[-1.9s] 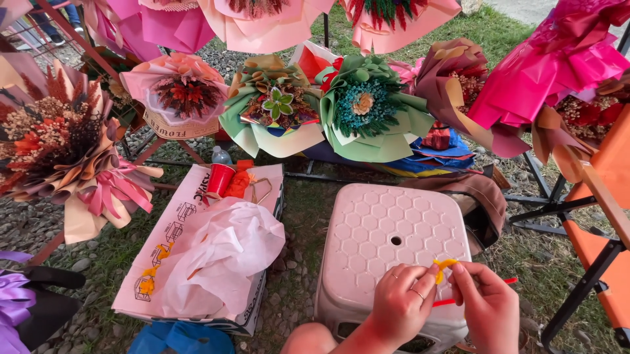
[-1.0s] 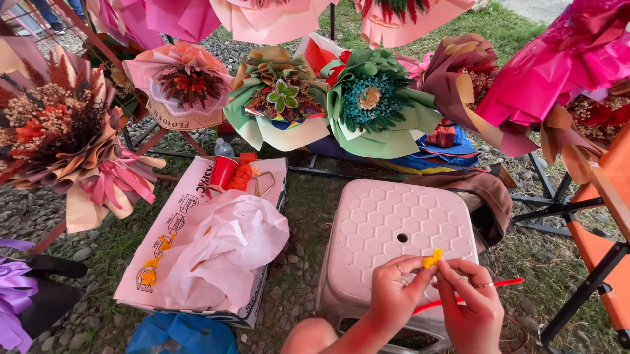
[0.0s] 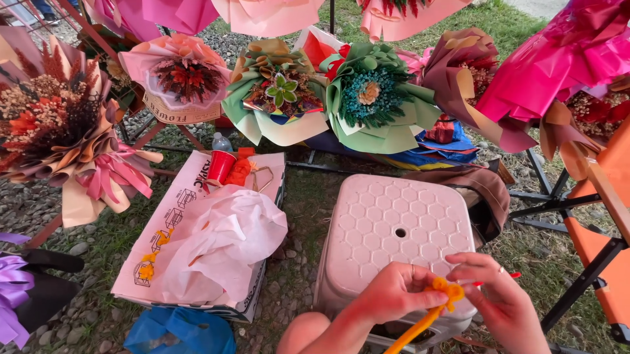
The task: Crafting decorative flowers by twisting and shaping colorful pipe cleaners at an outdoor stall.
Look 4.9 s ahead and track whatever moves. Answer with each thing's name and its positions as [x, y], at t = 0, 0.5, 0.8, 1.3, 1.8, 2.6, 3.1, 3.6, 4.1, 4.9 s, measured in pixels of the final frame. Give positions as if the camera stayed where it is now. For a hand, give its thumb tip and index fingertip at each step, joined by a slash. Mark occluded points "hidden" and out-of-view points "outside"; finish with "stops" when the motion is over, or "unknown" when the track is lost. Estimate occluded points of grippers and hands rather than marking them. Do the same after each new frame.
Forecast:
yellow pipe cleaner: [444, 293] [443, 298] [445, 295] [421, 253] [437, 265] [435, 259] [427, 255] [420, 254] [427, 255] [426, 256]
left hand: [443, 300]/[449, 295] [447, 303]/[448, 299] [446, 297]/[448, 289] [421, 251]/[424, 255] [431, 261]/[431, 258] [430, 262]/[424, 257] [429, 267]/[426, 260] [424, 255]/[424, 247] [431, 260]/[427, 254] [428, 260]/[426, 256]
right hand: [467, 286]/[453, 279] [459, 302]/[453, 299] [455, 290]/[453, 295] [434, 286]/[422, 285] [460, 276]/[465, 268] [442, 273]/[448, 276] [439, 276]/[436, 272] [453, 270]/[444, 265] [441, 264]/[444, 261] [436, 266]/[435, 260]

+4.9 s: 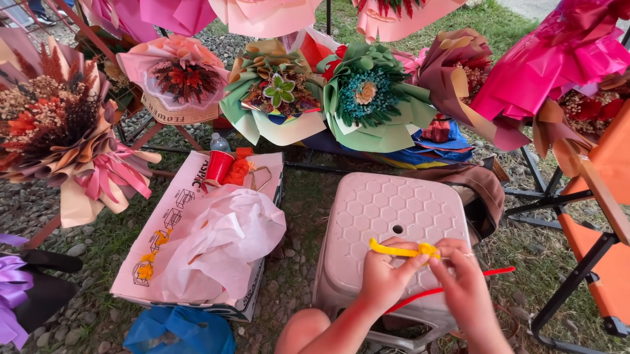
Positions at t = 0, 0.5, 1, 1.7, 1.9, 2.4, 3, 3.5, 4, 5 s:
yellow pipe cleaner: [422, 251] [423, 263] [417, 261] [438, 255] [443, 275] [436, 270] [439, 272] [441, 263] [428, 247] [436, 298]
left hand: [424, 254]/[423, 250] [432, 274]/[418, 236] [428, 272]/[412, 227] [438, 263]/[422, 245] [437, 276]/[442, 266] [445, 280]/[438, 244] [443, 282]/[435, 271] [443, 270]/[437, 265] [424, 257]/[421, 250] [434, 301]/[434, 270]
right hand: [433, 261]/[432, 256] [436, 265]/[431, 261] [432, 271]/[431, 248] [451, 251]/[441, 242] [447, 263]/[438, 266] [459, 262]/[463, 248] [460, 264]/[447, 251] [458, 255]/[455, 250] [433, 265]/[431, 255] [446, 285]/[440, 290]

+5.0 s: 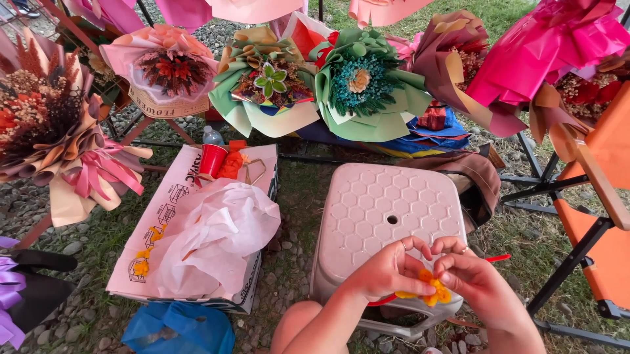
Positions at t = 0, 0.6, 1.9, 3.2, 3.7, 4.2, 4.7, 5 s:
yellow pipe cleaner: [431, 289] [430, 257] [416, 250] [412, 240] [420, 249] [422, 250] [424, 263] [428, 263]
left hand: [430, 292]/[430, 261] [421, 264]/[427, 254] [422, 255]/[410, 242] [416, 245]/[412, 231] [421, 250]/[425, 239] [419, 249]/[422, 241] [425, 265]/[428, 255] [429, 268]/[433, 260]
right hand: [442, 276]/[436, 280] [436, 259]/[435, 260] [442, 253]/[441, 255] [426, 257]/[424, 250] [427, 261]/[428, 248] [425, 269]/[430, 246] [443, 271]/[440, 255] [446, 269]/[443, 270]

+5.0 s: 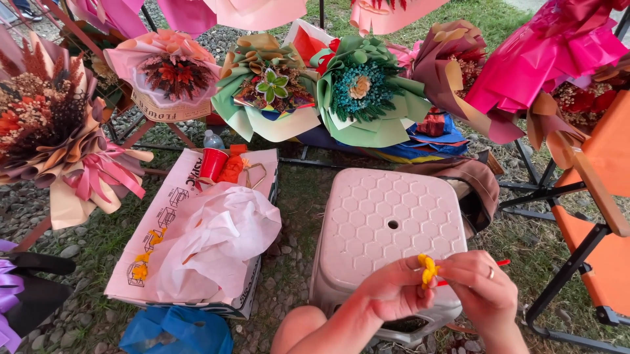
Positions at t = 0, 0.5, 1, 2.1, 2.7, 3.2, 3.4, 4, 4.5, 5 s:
yellow pipe cleaner: [427, 268] [440, 295] [442, 297] [434, 279] [427, 276] [425, 290] [416, 264] [418, 271] [406, 244] [307, 261]
left hand: [429, 273]/[432, 266] [441, 298]/[454, 283] [440, 303]/[450, 294] [429, 283]/[438, 271] [425, 278]/[433, 269] [423, 292]/[432, 286] [408, 265]/[415, 256] [417, 272]/[424, 265] [398, 234]/[406, 237] [311, 264]/[314, 256]
right hand: [445, 274]/[443, 275] [459, 303]/[453, 293] [458, 304]/[455, 298] [442, 278]/[438, 287] [446, 276]/[442, 274] [432, 287]/[430, 295] [428, 272]/[428, 257] [426, 278]/[420, 276] [429, 251]/[420, 240] [419, 248]/[412, 241]

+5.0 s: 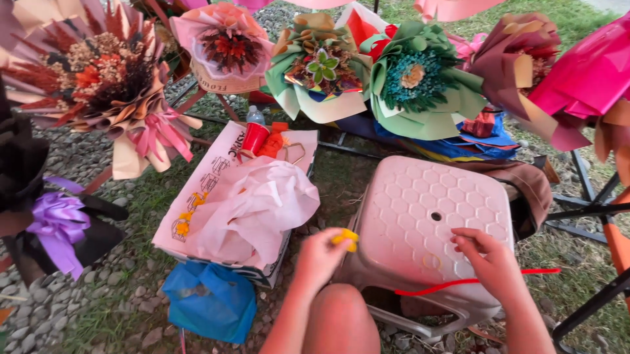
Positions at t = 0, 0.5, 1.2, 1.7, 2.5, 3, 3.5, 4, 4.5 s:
yellow pipe cleaner: [345, 239] [257, 212] [230, 202] hidden hidden hidden hidden hidden hidden
red pipe cleaner: [471, 280] [471, 280] [471, 280] [471, 280] [468, 284] [483, 256] [414, 235] [399, 234] [414, 241]
left hand: [349, 242]/[353, 235] [259, 209]/[259, 207] [234, 205]/[230, 192] [297, 212]/[285, 215] [402, 274]/[399, 266] [474, 257]/[470, 253] [482, 263]/[475, 249] [449, 248]/[454, 242] [459, 250]/[472, 244]
right hand: [460, 242]/[453, 235] [459, 243]/[452, 237] [458, 246]/[452, 241] [499, 247]/[492, 240] [495, 289]/[492, 285] [501, 265]/[493, 258] [481, 269]/[471, 266] [462, 260]/[460, 255] [486, 270]/[476, 264]

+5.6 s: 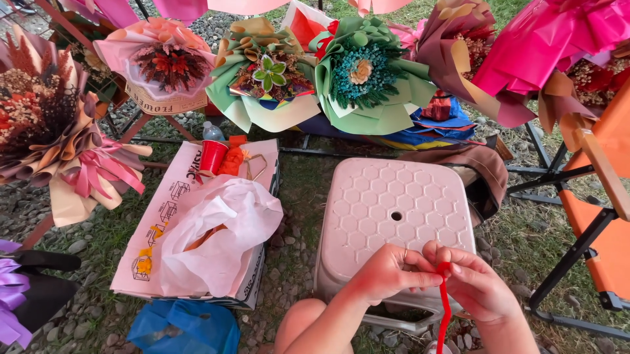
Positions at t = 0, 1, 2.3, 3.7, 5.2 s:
red pipe cleaner: [446, 305] [449, 301] [446, 262] [438, 255] [414, 287]
left hand: [439, 280]/[439, 278] [444, 281]/[443, 267] [440, 276]/[439, 276] [433, 264]/[437, 251] [425, 251]/[427, 244]
right hand: [452, 268]/[441, 262] [445, 262]/[447, 265] [448, 271]/[451, 274] [451, 262]/[451, 265] [444, 263]/[434, 239]

